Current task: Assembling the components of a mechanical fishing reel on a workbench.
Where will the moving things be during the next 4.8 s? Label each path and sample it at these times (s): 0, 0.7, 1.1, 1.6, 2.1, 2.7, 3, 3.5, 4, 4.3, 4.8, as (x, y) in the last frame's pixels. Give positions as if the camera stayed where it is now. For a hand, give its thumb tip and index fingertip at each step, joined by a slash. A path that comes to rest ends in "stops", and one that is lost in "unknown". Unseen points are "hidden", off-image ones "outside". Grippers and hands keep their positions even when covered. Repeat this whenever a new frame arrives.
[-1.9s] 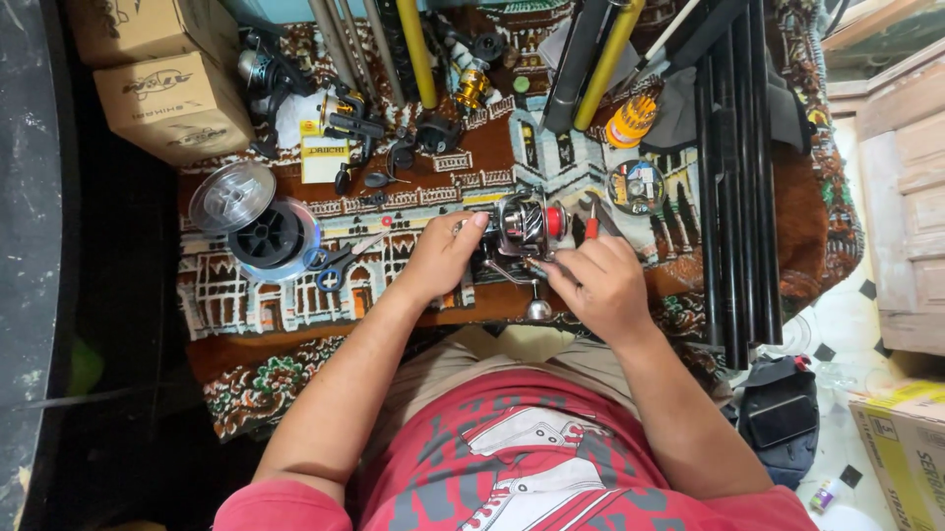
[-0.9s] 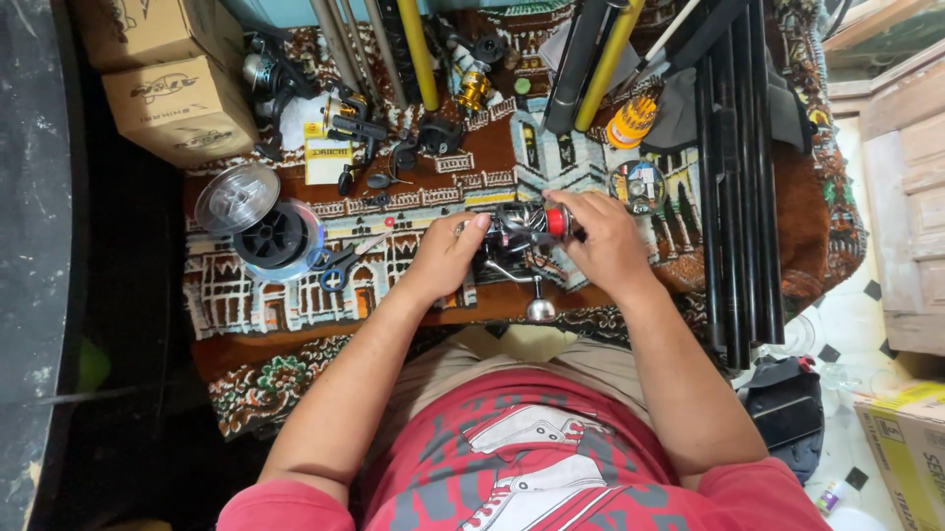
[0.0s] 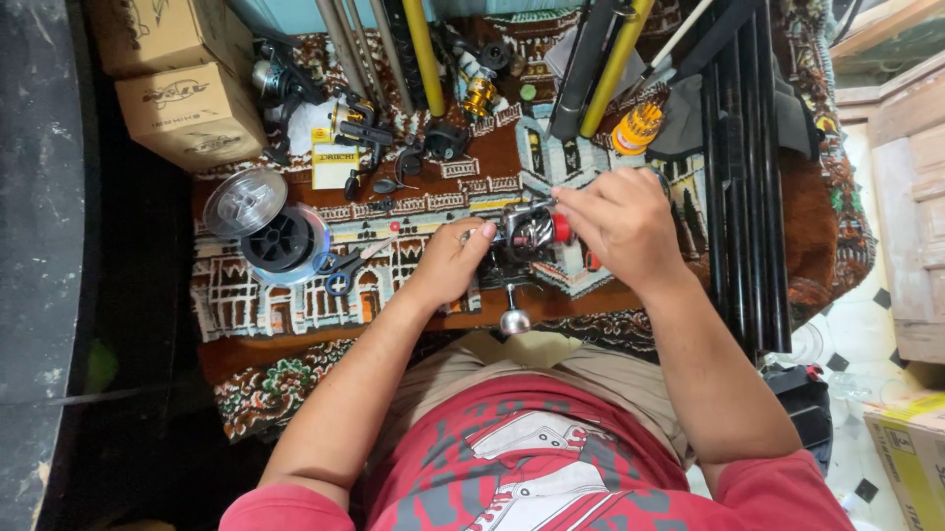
right hand: (560, 202)/(554, 194) (545, 260)/(565, 254) (551, 259)/(565, 253) (554, 189)/(547, 184) (544, 268)/(552, 254) (554, 200)/(546, 194) (553, 252)/(570, 258) (559, 207)/(556, 200) (547, 266)/(559, 260) (565, 241)/(569, 223) (559, 234)/(557, 231)

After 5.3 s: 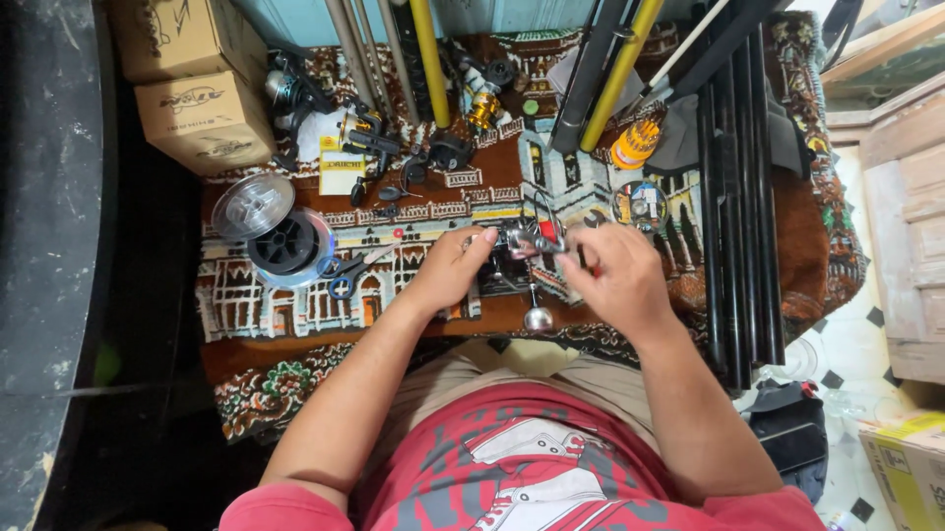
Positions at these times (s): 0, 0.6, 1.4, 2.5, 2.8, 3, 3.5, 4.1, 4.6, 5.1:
right hand: (563, 253)/(569, 242) (543, 263)/(560, 264) (557, 214)/(543, 214) (548, 254)/(556, 260) (563, 264)/(573, 260) (564, 217)/(561, 211) (549, 259)/(559, 265) (557, 209)/(553, 197) (543, 262)/(561, 267) (560, 216)/(558, 209)

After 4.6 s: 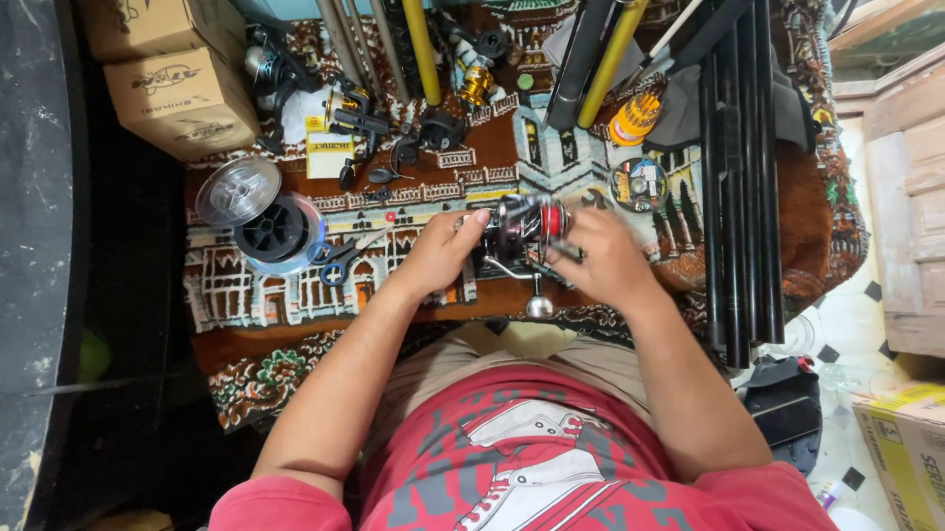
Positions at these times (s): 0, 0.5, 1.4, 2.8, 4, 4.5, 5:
right hand: (539, 244)/(557, 249) (556, 196)/(554, 189) (558, 200)/(555, 195) (558, 188)/(549, 179) (565, 233)/(562, 223) (559, 210)/(551, 211) (556, 251)/(563, 240)

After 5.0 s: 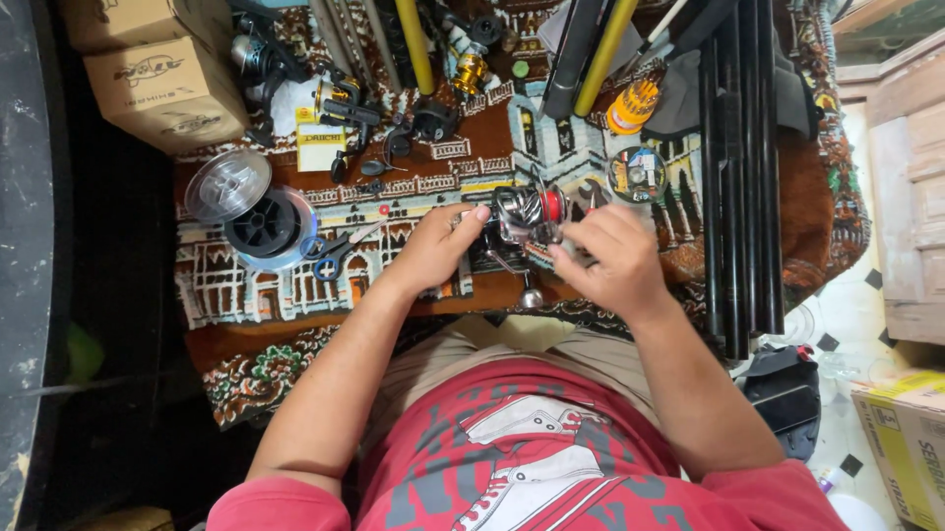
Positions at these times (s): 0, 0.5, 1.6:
right hand: (552, 243)/(559, 232) (558, 174)/(545, 166) (550, 186)/(551, 169)

